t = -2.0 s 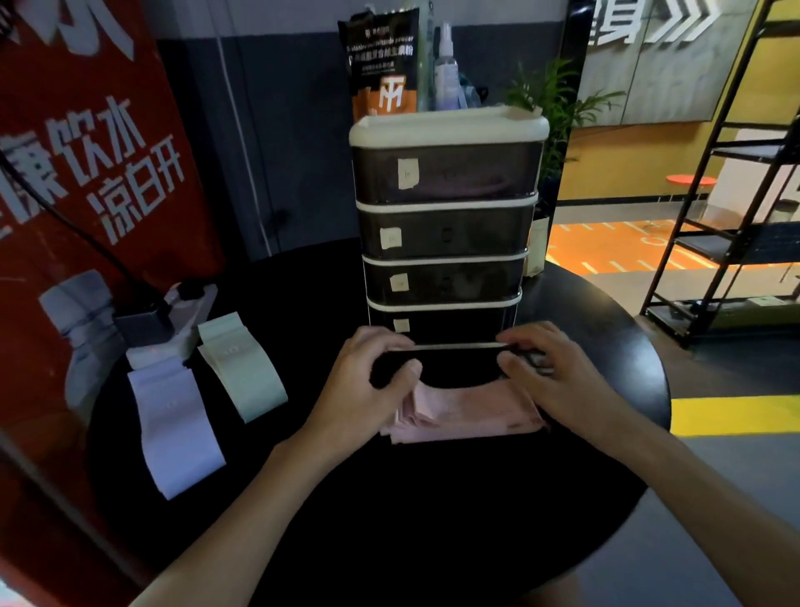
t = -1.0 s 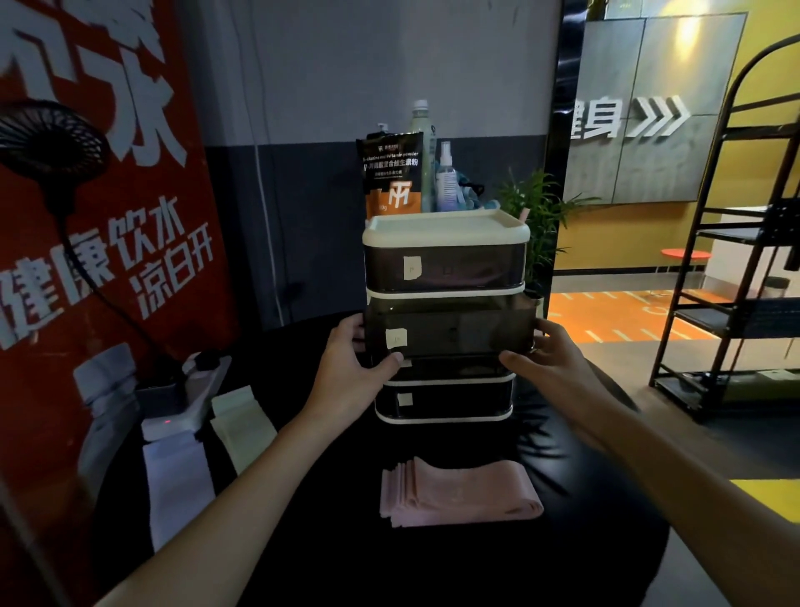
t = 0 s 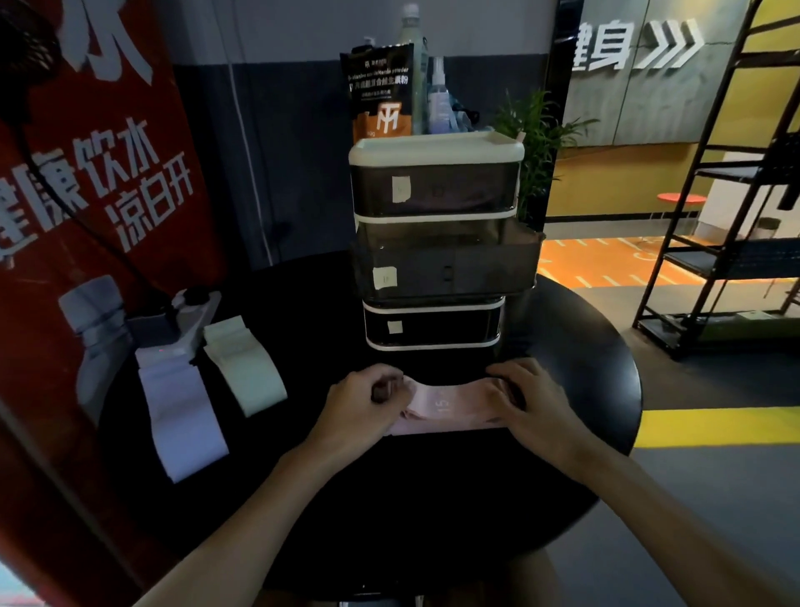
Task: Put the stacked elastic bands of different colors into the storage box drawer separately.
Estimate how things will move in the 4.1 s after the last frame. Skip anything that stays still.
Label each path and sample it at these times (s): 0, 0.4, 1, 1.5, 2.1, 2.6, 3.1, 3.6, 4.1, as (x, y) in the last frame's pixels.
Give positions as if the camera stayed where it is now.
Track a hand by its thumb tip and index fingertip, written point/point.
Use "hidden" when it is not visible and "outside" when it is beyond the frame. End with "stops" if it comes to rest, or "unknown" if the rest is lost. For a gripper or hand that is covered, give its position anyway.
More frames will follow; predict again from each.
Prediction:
stack of pink elastic bands: (448, 407) (450, 405) (457, 416) (452, 412) (453, 389) (451, 210) (442, 231) (441, 238) (437, 231)
left hand: (409, 382)/(407, 379) (406, 399)/(412, 380) (426, 422)/(427, 383) (420, 425)/(420, 392) (409, 397)/(413, 363) (410, 219)/(405, 184) (405, 245)/(402, 224) (409, 239)/(403, 221) (393, 251)/(360, 199)
right hand: (484, 387)/(483, 369) (481, 402)/(490, 390) (494, 418)/(482, 388) (479, 422)/(479, 385) (490, 393)/(492, 359) (491, 221)/(491, 196) (473, 231)/(477, 229) (479, 236)/(484, 222) (508, 238)/(505, 191)

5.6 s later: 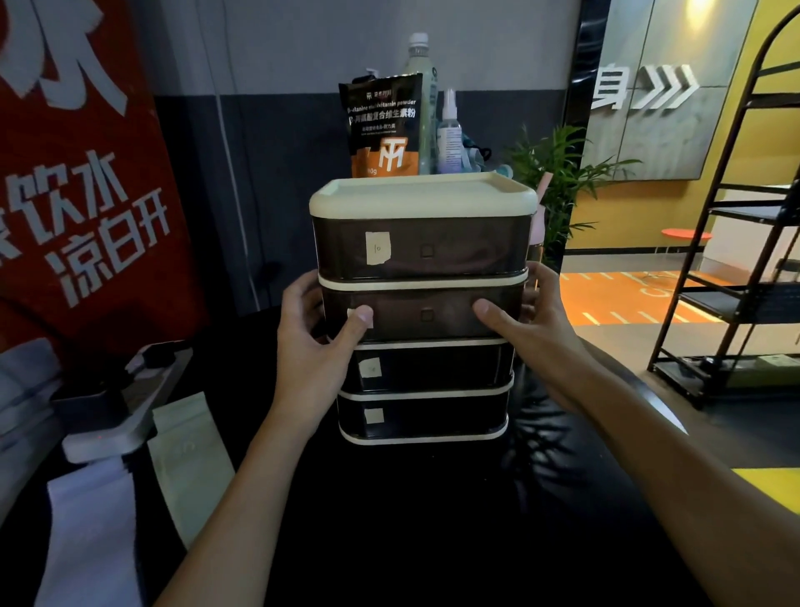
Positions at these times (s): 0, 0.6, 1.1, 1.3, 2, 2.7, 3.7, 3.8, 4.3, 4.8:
stack of purple elastic bands: (91, 536) (91, 536) (91, 536) (91, 536) (87, 568) (89, 563) (44, 566) (19, 551) (269, 534) (437, 530)
left hand: (365, 310)/(328, 272) (348, 324)/(322, 282) (208, 403)/(218, 394) (183, 420)/(192, 412) (103, 516)/(123, 462) (97, 512)/(110, 462) (42, 515)/(50, 436) (16, 536)/(42, 428) (245, 516)/(242, 402) (418, 578)/(384, 444)
right hand: (478, 304)/(514, 262) (481, 320)/(517, 277) (336, 466)/(335, 444) (249, 519)/(249, 473) outside/(81, 582) outside/(77, 584) outside/(123, 520) outside/(139, 495) (260, 574)/(309, 443) (449, 553)/(462, 526)

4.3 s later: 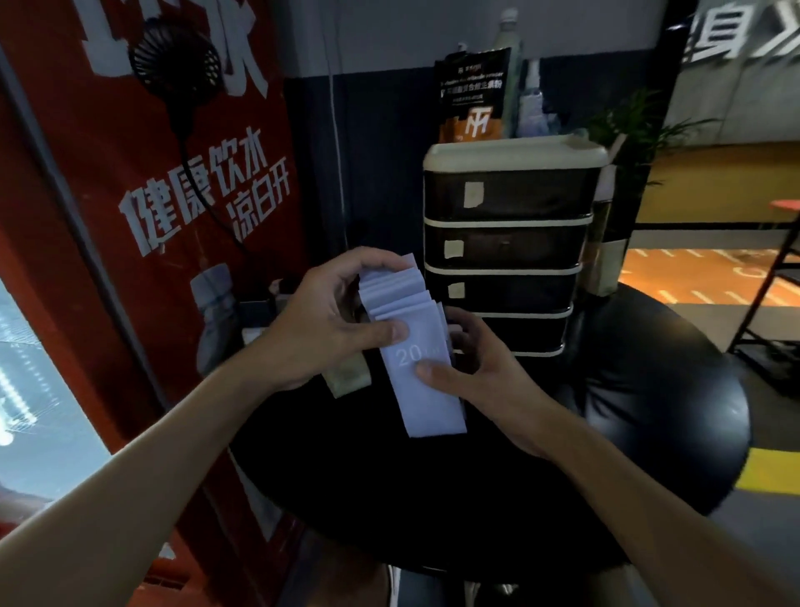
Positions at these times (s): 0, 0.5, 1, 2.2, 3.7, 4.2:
stack of purple elastic bands: (415, 350) (508, 387) (501, 405) (510, 405) (502, 406) (518, 412)
left hand: (409, 329)/(406, 271) (495, 409)/(472, 334) (487, 423)/(481, 352) (490, 420)/(486, 369) (470, 419)/(474, 377) (479, 396)/(477, 366)
right hand: (415, 363)/(427, 319) (516, 403)/(527, 387) (505, 422)/(485, 354) (537, 425)/(559, 344) (537, 423)/(529, 368) (561, 396)/(552, 366)

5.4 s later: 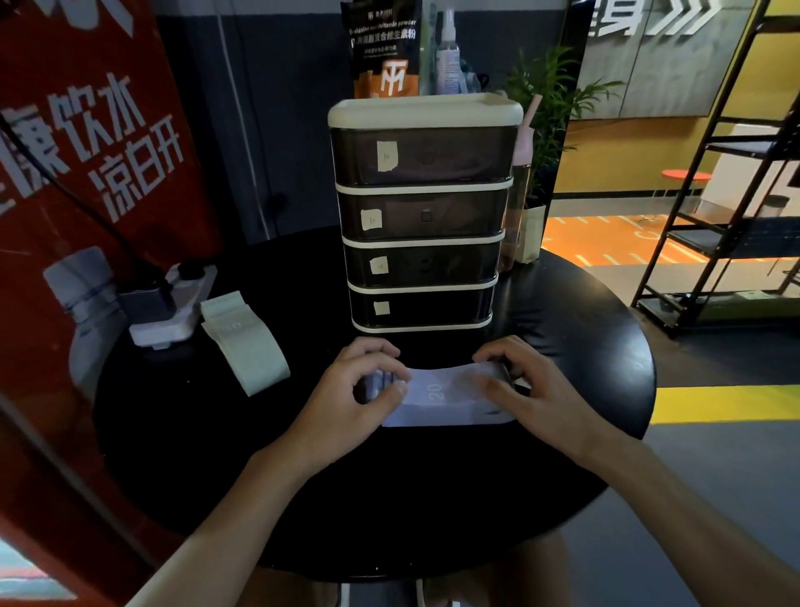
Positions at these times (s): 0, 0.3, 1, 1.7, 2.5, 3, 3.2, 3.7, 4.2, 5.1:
stack of purple elastic bands: (440, 395) (442, 395) (442, 395) (442, 395) (442, 393) (440, 394) (444, 408) (448, 414) (443, 416) (441, 268)
smoky translucent drawer: (422, 264) (422, 264) (424, 263) (433, 300) stops
left hand: (407, 382)/(413, 379) (395, 343)/(400, 334) (384, 291)/(356, 244) (364, 330)/(344, 284) (410, 377)/(398, 362) (399, 391)/(398, 357) (406, 412)/(407, 362) (420, 426)/(408, 367) (412, 435)/(406, 381) (407, 282)/(392, 226)
right hand: (481, 381)/(471, 369) (480, 336)/(479, 321) (474, 284)/(480, 241) (510, 331)/(516, 281) (478, 377)/(479, 367) (476, 392)/(485, 374) (483, 415)/(500, 387) (486, 436)/(483, 393) (474, 429)/(475, 379) (481, 289)/(498, 244)

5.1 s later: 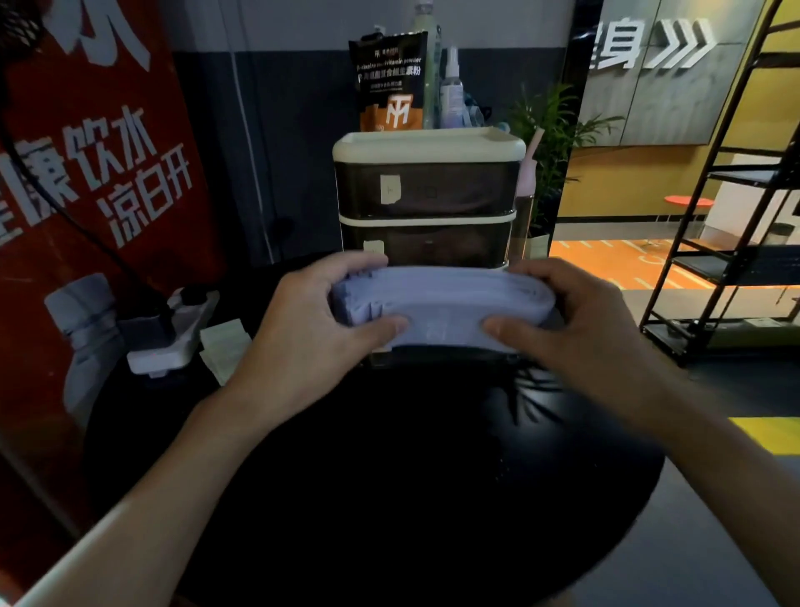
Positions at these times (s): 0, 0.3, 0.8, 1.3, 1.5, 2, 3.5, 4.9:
stack of purple elastic bands: (442, 307) (436, 277) (438, 300) (433, 302) (430, 302) (428, 304) hidden hidden
smoky translucent drawer: (438, 355) (438, 355) (438, 355) (438, 355) (438, 355) (435, 334) (421, 305) (422, 301)
left hand: (407, 319)/(394, 262) (406, 284)/(395, 253) (412, 314)/(397, 283) (405, 306)/(395, 278) (392, 312)/(366, 256) (390, 349)/(356, 262) (378, 313)/(356, 286) (372, 310)/(350, 283)
right hand: (484, 327)/(501, 282) (460, 285)/(473, 262) (456, 309)/(471, 288) (468, 303)/(476, 280) (472, 300)/(479, 268) (525, 328)/(506, 249) (477, 305)/(494, 279) (478, 310)/(494, 282)

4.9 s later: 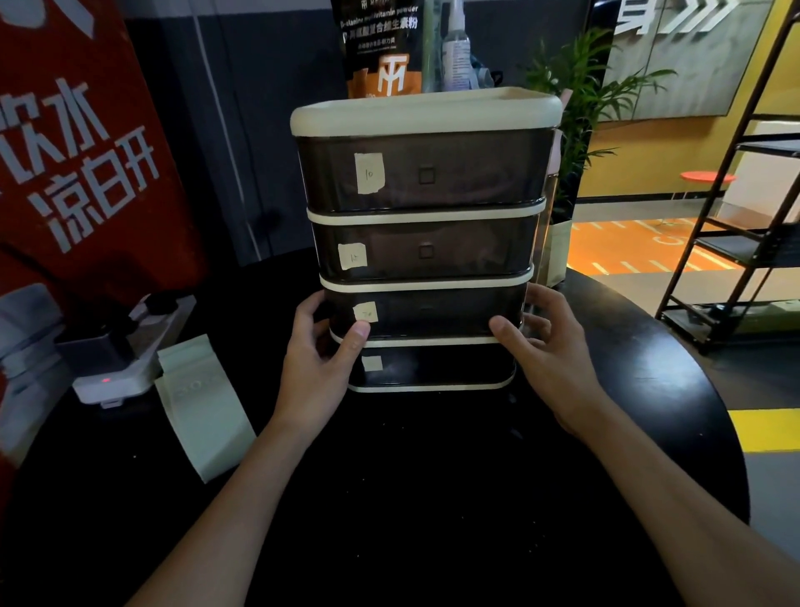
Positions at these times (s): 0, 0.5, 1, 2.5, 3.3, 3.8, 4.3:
stack of green elastic bands: (204, 407) (204, 407) (178, 413) (178, 408) (146, 396) (364, 479) (444, 491)
left hand: (364, 324)/(336, 290) (295, 337)/(300, 324) (175, 362)/(182, 337) (203, 375)/(219, 331) (181, 369)/(202, 281) (360, 450)/(335, 343) (415, 540)/(391, 386)
right hand: (497, 322)/(515, 284) (493, 346)/(501, 317) (200, 448)/(196, 402) (190, 453)/(188, 403) (189, 433)/(262, 341) (405, 480)/(410, 435) (473, 499)/(445, 420)

